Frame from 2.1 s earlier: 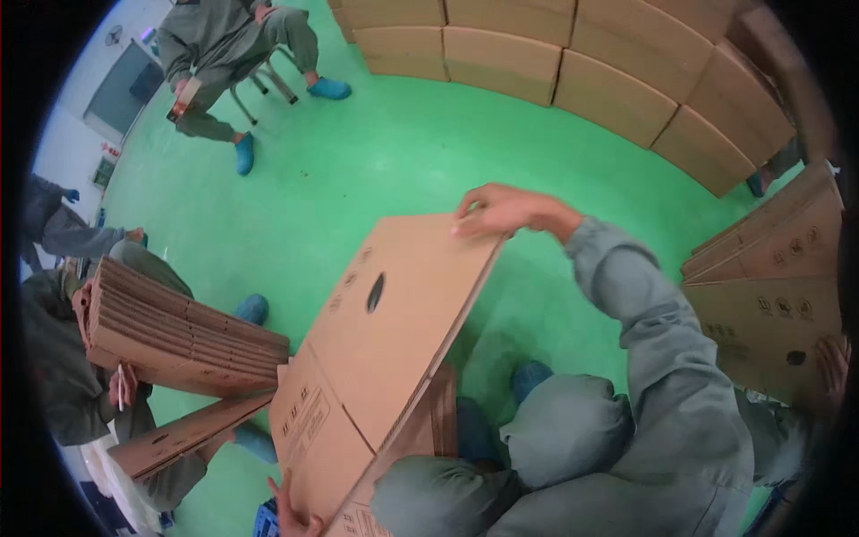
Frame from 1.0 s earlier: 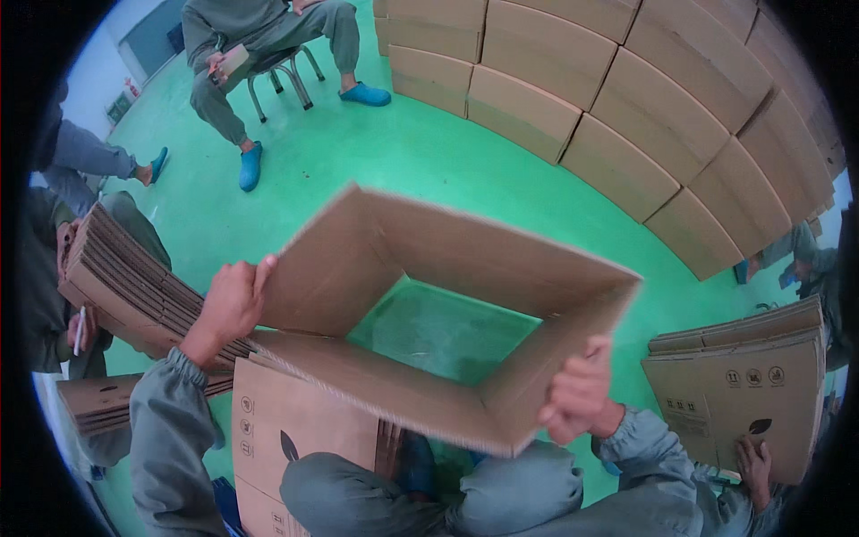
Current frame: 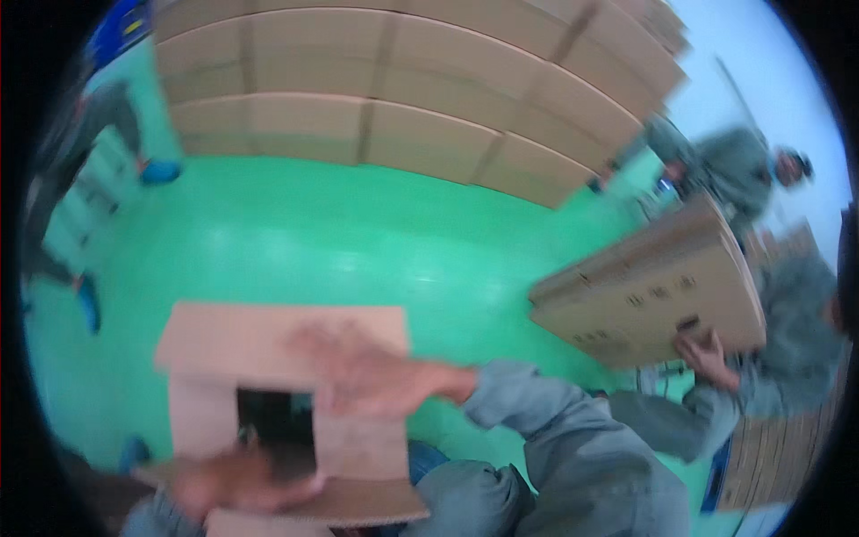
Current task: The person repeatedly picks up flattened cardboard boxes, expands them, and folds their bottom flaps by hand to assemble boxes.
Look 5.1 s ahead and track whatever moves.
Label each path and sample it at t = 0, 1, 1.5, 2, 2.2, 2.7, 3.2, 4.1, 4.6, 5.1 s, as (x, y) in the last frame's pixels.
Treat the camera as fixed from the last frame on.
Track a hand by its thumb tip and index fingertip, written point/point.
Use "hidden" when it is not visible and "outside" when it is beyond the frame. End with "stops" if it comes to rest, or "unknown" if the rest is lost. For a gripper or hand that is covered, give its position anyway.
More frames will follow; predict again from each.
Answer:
brown cardboard box with leaf logo: (289, 409) (169, 313) stops
stack of flattened cardboard boxes: (651, 295) (651, 295) (651, 295) (466, 338) (459, 333) (458, 316) (444, 329) outside (491, 429) (491, 429)
brown cardboard box with leaf logo: hidden hidden hidden hidden hidden hidden hidden (535, 251) (535, 264) (600, 253)
left hand: (322, 481)/(287, 465) (358, 524)/(308, 497) (344, 525)/(303, 497) (332, 343)/(331, 345) (339, 333)/(353, 339) (371, 340)/(369, 338) (361, 337)/(368, 343) outside (464, 358)/(442, 341) (473, 299)/(441, 283)
right hand: (329, 394)/(304, 322) (293, 440)/(268, 432) (370, 447)/(356, 424) (574, 356)/(584, 355) (588, 353)/(594, 361) (596, 322)/(577, 333) (581, 334)/(571, 338) (378, 452)/(345, 421) (601, 296)/(616, 289) (622, 294)/(629, 292)

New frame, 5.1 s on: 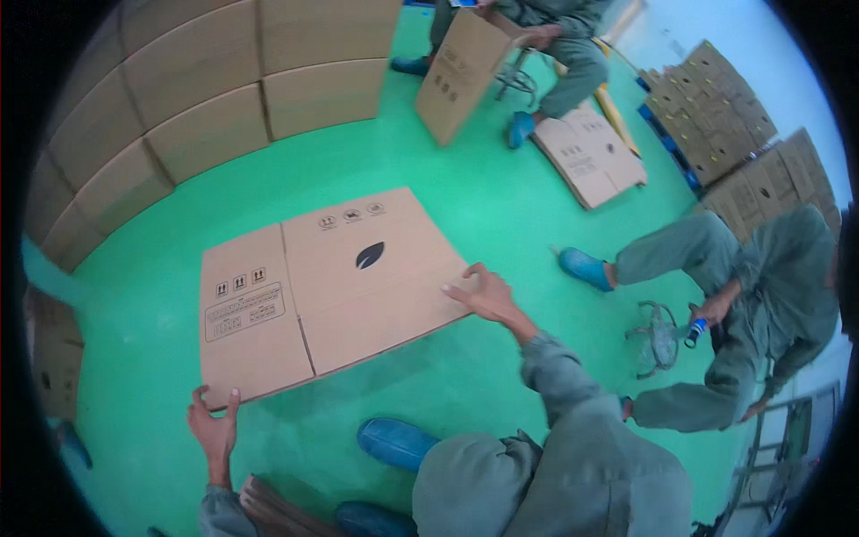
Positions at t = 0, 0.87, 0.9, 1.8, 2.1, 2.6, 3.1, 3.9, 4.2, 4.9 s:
brown cardboard box with leaf logo: (322, 295) (195, 308) (194, 304) (193, 393) (168, 401) (181, 371) hidden hidden hidden hidden
brown cardboard box with leaf logo: hidden hidden hidden hidden hidden outside outside (129, 421) (140, 313) (165, 405)
left hand: (235, 395)/(206, 388) (103, 331)/(114, 369) (106, 331)/(115, 373) (325, 418)/(258, 405) (321, 393)/(265, 314) (276, 432)/(206, 401) (318, 530)/(251, 518) (225, 340)/(208, 308) (149, 389)/(165, 415) (151, 421)/(176, 434)
right hand: (445, 292)/(471, 272) (334, 224)/(341, 206) (339, 236)/(354, 224) (324, 233)/(307, 200) (389, 276)/(331, 216) (307, 319)/(292, 302) (297, 477)/(285, 462) (268, 350)/(249, 340) (266, 258)/(261, 234) (371, 450)/(394, 403)

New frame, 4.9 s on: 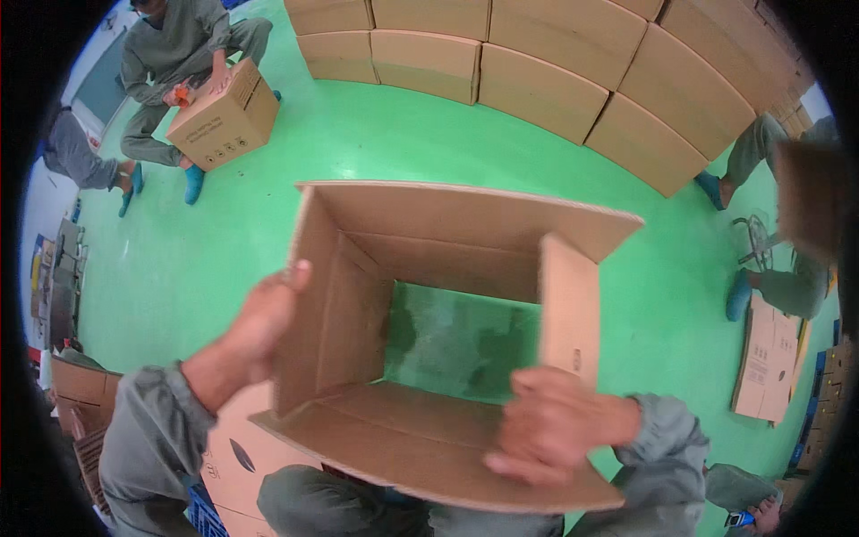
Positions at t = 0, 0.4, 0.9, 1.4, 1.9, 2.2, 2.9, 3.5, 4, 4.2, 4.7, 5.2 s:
brown cardboard box with leaf logo: (443, 342) (442, 332) (433, 335) (508, 290) (691, 265) (732, 246) stops
brown cardboard box with leaf logo: (248, 456) (248, 456) (248, 456) (248, 456) (245, 455) (234, 457) (417, 328) (409, 336) (391, 313) (402, 307) (309, 292) (302, 211)
left hand: (315, 266)/(317, 285) (498, 358)/(416, 316) (472, 484)/(458, 392) (547, 234)/(545, 184) (325, 423)/(283, 378) (252, 408)/(229, 364) (425, 258)/(398, 242) (266, 268)/(261, 243) (477, 356)/(375, 311) (479, 343)/(397, 318) (477, 440)/(481, 328) (286, 282)/(236, 238)
right hand: (500, 460)/(542, 441) (464, 443)/(461, 429) (545, 348)/(509, 266) (538, 370)/(542, 291) (623, 310)/(635, 274) (401, 388)/(391, 363) (505, 288)/(514, 267) (553, 433)/(587, 431) (420, 399)/(428, 381) (562, 361)/(519, 284) (600, 317)/(554, 229) (402, 279)/(399, 266)

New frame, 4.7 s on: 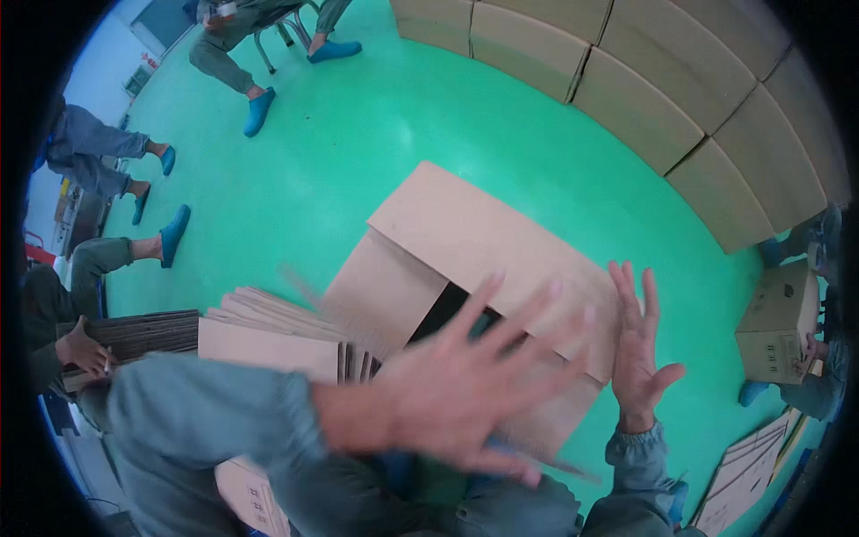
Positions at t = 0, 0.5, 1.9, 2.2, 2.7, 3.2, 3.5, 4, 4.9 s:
brown cardboard box with leaf logo: (463, 309) (392, 175) (289, 73) stops
brown cardboard box with leaf logo: (268, 356) (268, 356) (529, 340) (533, 315) (529, 329) (482, 332) (484, 318) (645, 348) (756, 334)
brown cardboard box with leaf logo: hidden hidden (296, 470) (296, 470) (296, 470) (296, 470) (296, 470) (296, 470) (323, 393)
left hand: (530, 461)/(560, 351) (354, 249)/(306, 189) (365, 313)/(354, 284) (373, 215)/(351, 229) (464, 296)/(380, 226) (486, 419)/(443, 351) (571, 340)/(598, 253) (469, 351)/(456, 289) (468, 316)/(474, 223)
right hand: (672, 369)/(645, 269) (471, 270)/(467, 254) (588, 309)/(590, 284) (585, 356)/(614, 339) (473, 380)/(505, 392) (634, 349)/(640, 282) (610, 411)/(614, 291) (667, 391)/(705, 338) (389, 373)/(371, 361)

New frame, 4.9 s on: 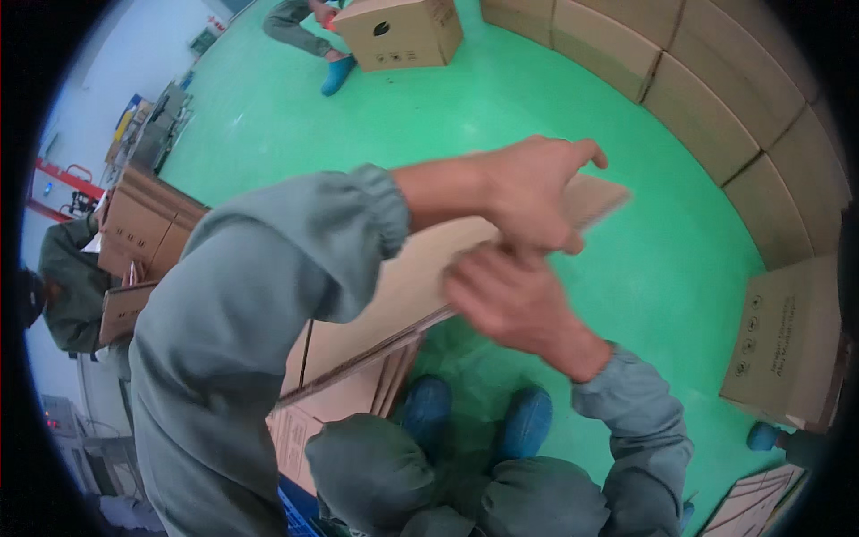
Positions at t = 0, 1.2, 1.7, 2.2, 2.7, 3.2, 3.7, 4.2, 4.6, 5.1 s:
brown cardboard box with leaf logo: (409, 289) (566, 267) (533, 250) (543, 160) (389, 32) stops
brown cardboard box with leaf logo: hidden hidden (357, 254) (357, 254) (329, 339) (333, 322) (628, 226) (610, 240) (579, 260) (577, 262)
left hand: (557, 249)/(569, 174) (609, 296)/(549, 229) (603, 390)/(626, 278) (459, 179)/(434, 127) (417, 391)/(408, 329) (488, 267)/(481, 187) (512, 148)/(475, 165) (538, 139)/(495, 147) (566, 355)/(546, 276) (659, 322)/(693, 243)
right hand: (469, 297)/(456, 279) (510, 337)/(518, 330) (660, 356)/(680, 259) (549, 263)/(571, 244) (436, 377)/(412, 345) (461, 305)/(445, 291) (700, 267)/(707, 235) (593, 396)/(625, 405) (637, 334)/(637, 304) (709, 353)/(676, 264)

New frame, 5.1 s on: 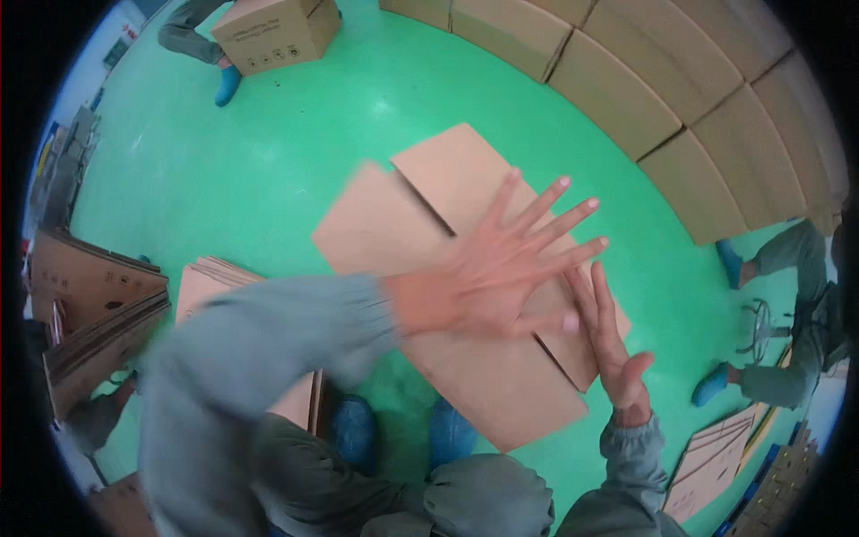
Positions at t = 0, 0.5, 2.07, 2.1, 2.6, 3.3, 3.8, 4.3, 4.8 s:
brown cardboard box with leaf logo: (470, 289) (666, 327) (739, 319) stops
brown cardboard box with leaf logo: (248, 356) (248, 356) (474, 300) (467, 304) (462, 292) (359, 257) (253, 53) stops
brown cardboard box with leaf logo: hidden hidden (256, 385) (256, 385) (256, 385) (256, 385) (256, 385) (256, 342) (513, 260)
left hand: (572, 340)/(608, 251) (525, 333)/(535, 287) (342, 173)/(300, 196) (344, 161)/(302, 185) (517, 292)/(439, 205) (574, 313)/(603, 221) (270, 298)/(241, 257) (290, 365)/(274, 298) (477, 195)/(442, 189)
right hand: (629, 382)/(589, 272) (680, 380)/(723, 354) (569, 405)/(591, 384) (564, 422)/(588, 405) (429, 350)/(449, 349) (610, 411)/(624, 290) (334, 325)/(325, 285) (359, 276)/(331, 268) (618, 268)/(615, 239)

